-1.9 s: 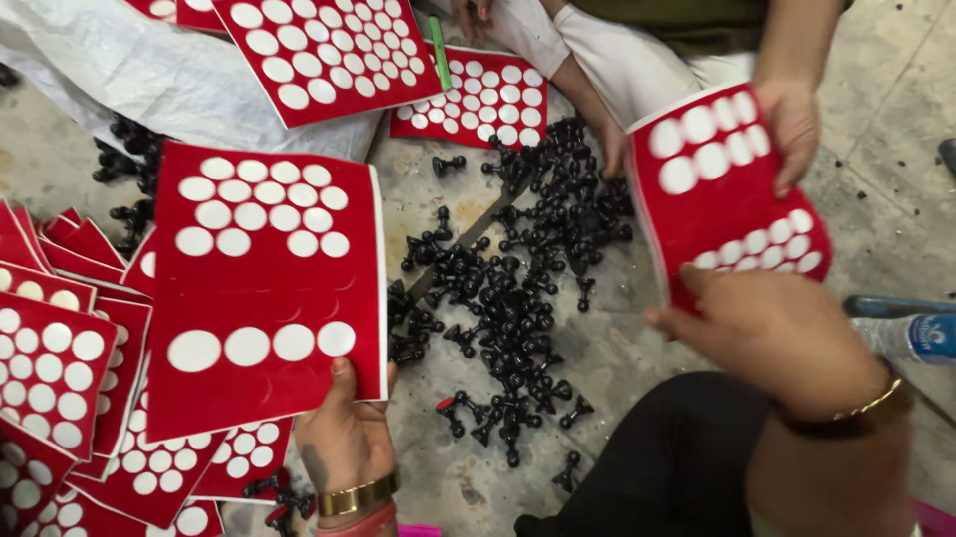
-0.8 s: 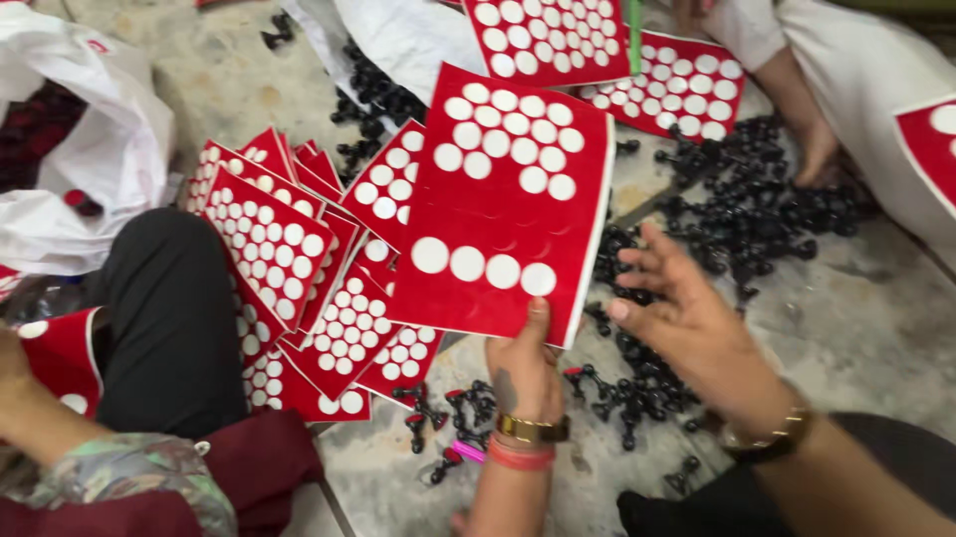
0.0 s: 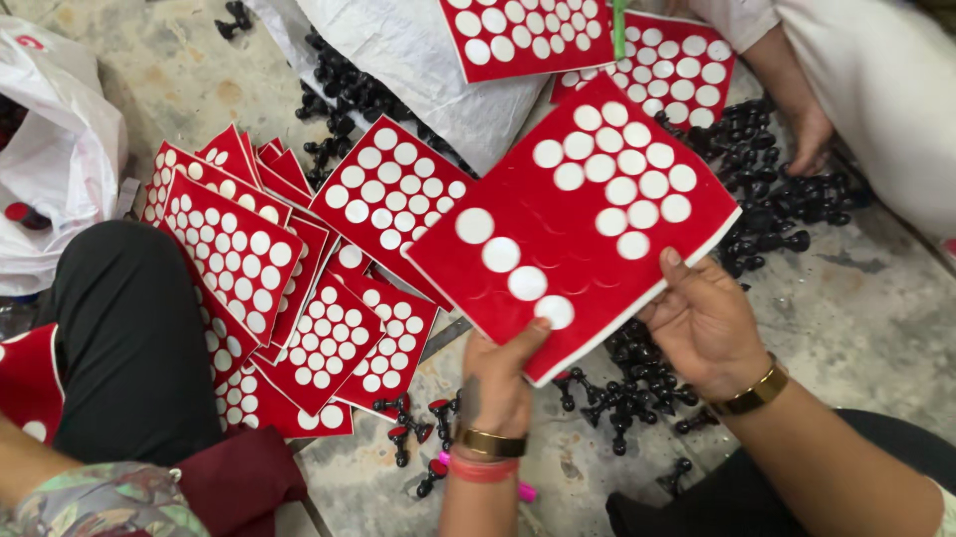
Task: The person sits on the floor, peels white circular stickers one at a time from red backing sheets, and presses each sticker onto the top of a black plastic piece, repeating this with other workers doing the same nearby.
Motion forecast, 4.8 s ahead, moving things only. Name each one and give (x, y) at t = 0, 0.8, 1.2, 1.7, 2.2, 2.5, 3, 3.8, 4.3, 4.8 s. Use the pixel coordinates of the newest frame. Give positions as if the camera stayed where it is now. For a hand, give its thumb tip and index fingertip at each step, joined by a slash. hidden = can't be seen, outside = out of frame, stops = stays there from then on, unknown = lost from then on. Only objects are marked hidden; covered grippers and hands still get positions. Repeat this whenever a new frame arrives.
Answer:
red sticker sheet with a row of four large white circles: (575, 227) (582, 252) (530, 261) (529, 308) (528, 302) (526, 311) (525, 310) (430, 366) stops
round red sticker: hidden hidden hidden hidden hidden hidden hidden (615, 274) (616, 288) (616, 331)
left hand: (544, 322)/(524, 282) (424, 299)/(435, 277) (526, 311)/(496, 280) (561, 317)/(551, 297) (575, 328)/(550, 293) (578, 329)/(565, 312) (587, 336)/(574, 316) (592, 335)/(573, 312) (594, 332)/(578, 299) (593, 328)/(592, 305)
right hand: (672, 255)/(656, 243) (685, 246)/(681, 225) (640, 280)/(693, 213) (591, 351)/(578, 301) (599, 344)/(597, 300) (610, 342)/(597, 323) (616, 324)/(602, 322) (632, 273)/(626, 247) (636, 290)/(632, 265) (633, 324)/(626, 319)

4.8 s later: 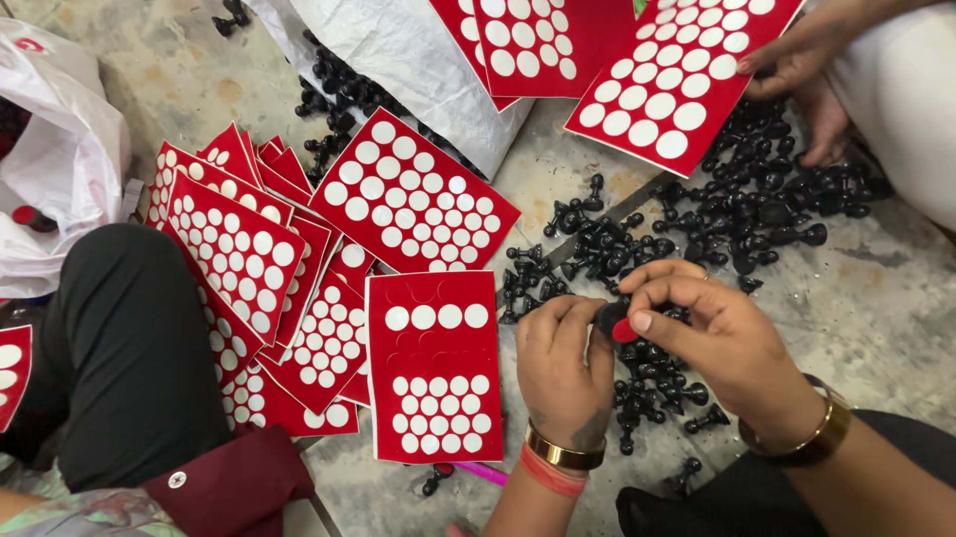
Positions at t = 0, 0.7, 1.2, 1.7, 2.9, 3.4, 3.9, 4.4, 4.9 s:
round red sticker: (624, 330) (620, 324) (620, 324) (589, 310) hidden (561, 322) hidden hidden hidden
black plastic chess pawn: (609, 318) (611, 320) (615, 321) (588, 312) (585, 318) (555, 326) hidden hidden hidden
left hand: (600, 327)/(599, 303) (606, 329)/(603, 303) (603, 347)/(595, 320) (584, 308)/(578, 282) (580, 324)/(573, 305) (564, 328)/(555, 313) (495, 402)/(498, 399) (569, 380)/(551, 351) (533, 381)/(533, 372)
right hand: (641, 322)/(634, 317) (640, 315)/(627, 311) (640, 320)/(631, 317) (599, 304)/(607, 302) (599, 316)/(586, 302) (939, 127)/outside (893, 168)/outside (907, 160)/outside (886, 159)/outside

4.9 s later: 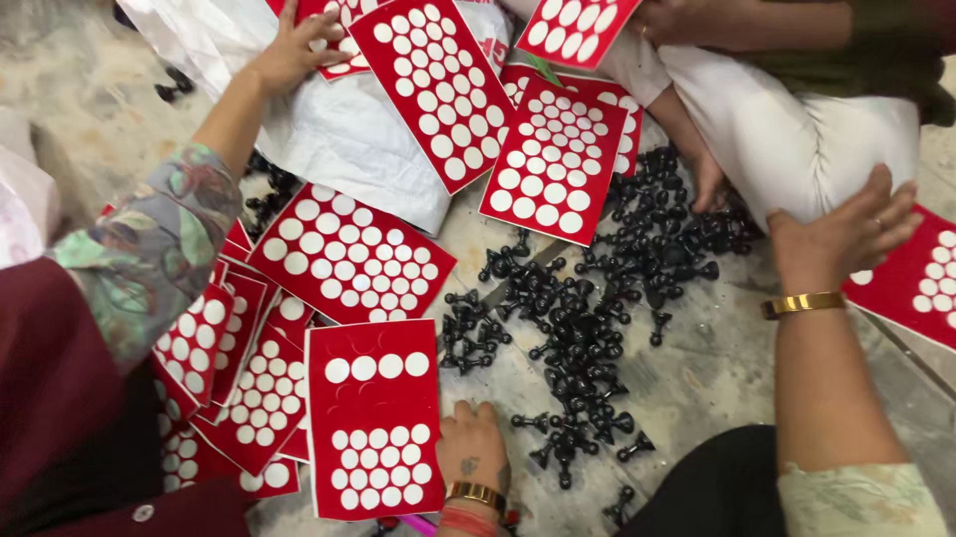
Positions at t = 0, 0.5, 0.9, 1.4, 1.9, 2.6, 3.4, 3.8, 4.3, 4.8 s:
left hand: (483, 422)/(483, 413) (479, 431)/(477, 427) (475, 434)/(474, 427) (471, 445)/(463, 432) (463, 442)/(459, 426) (466, 441)/(460, 427) (563, 462)/(563, 420) (543, 435)/(552, 414) (549, 439)/(547, 400) (530, 430)/(536, 395)
right hand: (766, 204)/(888, 153) (951, 525)/(784, 531) (669, 426)/(633, 422) (618, 335)/(615, 276) stops

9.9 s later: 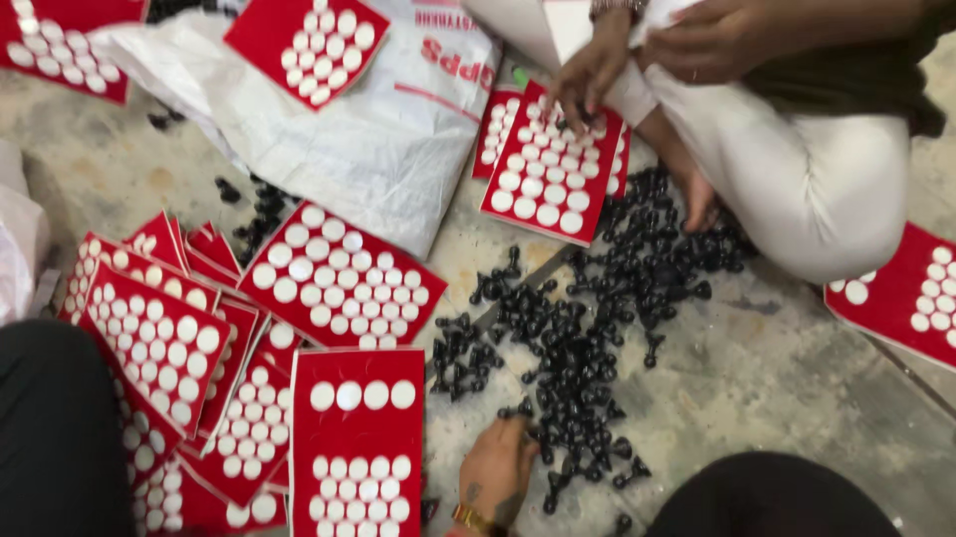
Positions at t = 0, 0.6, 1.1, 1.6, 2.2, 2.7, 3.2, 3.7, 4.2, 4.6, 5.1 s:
red sticker sheet with a row of four large white circles: (357, 445) (357, 445) (357, 445) (357, 445) (357, 445) (371, 437) (386, 433) (408, 406) (461, 383) (436, 369) (452, 363)
left hand: (533, 440)/(525, 417) (538, 453)/(536, 431) (542, 452)/(537, 439) (533, 443)/(533, 426) (388, 394)/(315, 365) (385, 431)/(290, 393) (385, 420)/(313, 419) (394, 396)/(382, 382) (414, 383)/(408, 359) (385, 376)/(377, 358) (408, 378)/(385, 344)

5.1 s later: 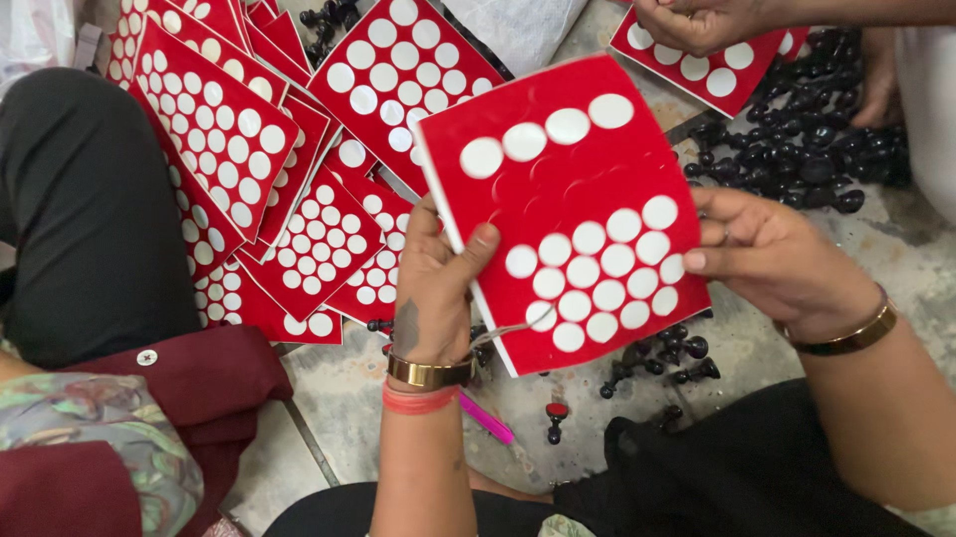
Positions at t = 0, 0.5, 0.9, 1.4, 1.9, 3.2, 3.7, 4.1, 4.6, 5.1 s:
red sticker sheet with a row of four large white circles: (562, 213) (598, 172) (605, 164) (603, 187) (591, 172) (611, 198) (612, 197) (620, 200) hidden hidden
left hand: (492, 225)/(465, 186) (530, 268)/(475, 168) (519, 269)/(492, 178) (499, 242)/(487, 198) (493, 247)/(480, 206) (483, 233)/(496, 222) (492, 246)/(496, 233) (531, 261)/(512, 231) (441, 227)/(408, 207) (433, 229)/(390, 206)
right hand: (687, 256)/(651, 208) (707, 224)/(682, 178) (720, 215)/(700, 164) (712, 222)/(691, 165) (687, 224)/(666, 197) (682, 231)/(659, 199) (683, 235)/(659, 209) (688, 222)/(673, 197) (779, 37)/outside (860, 190)/(868, 180)

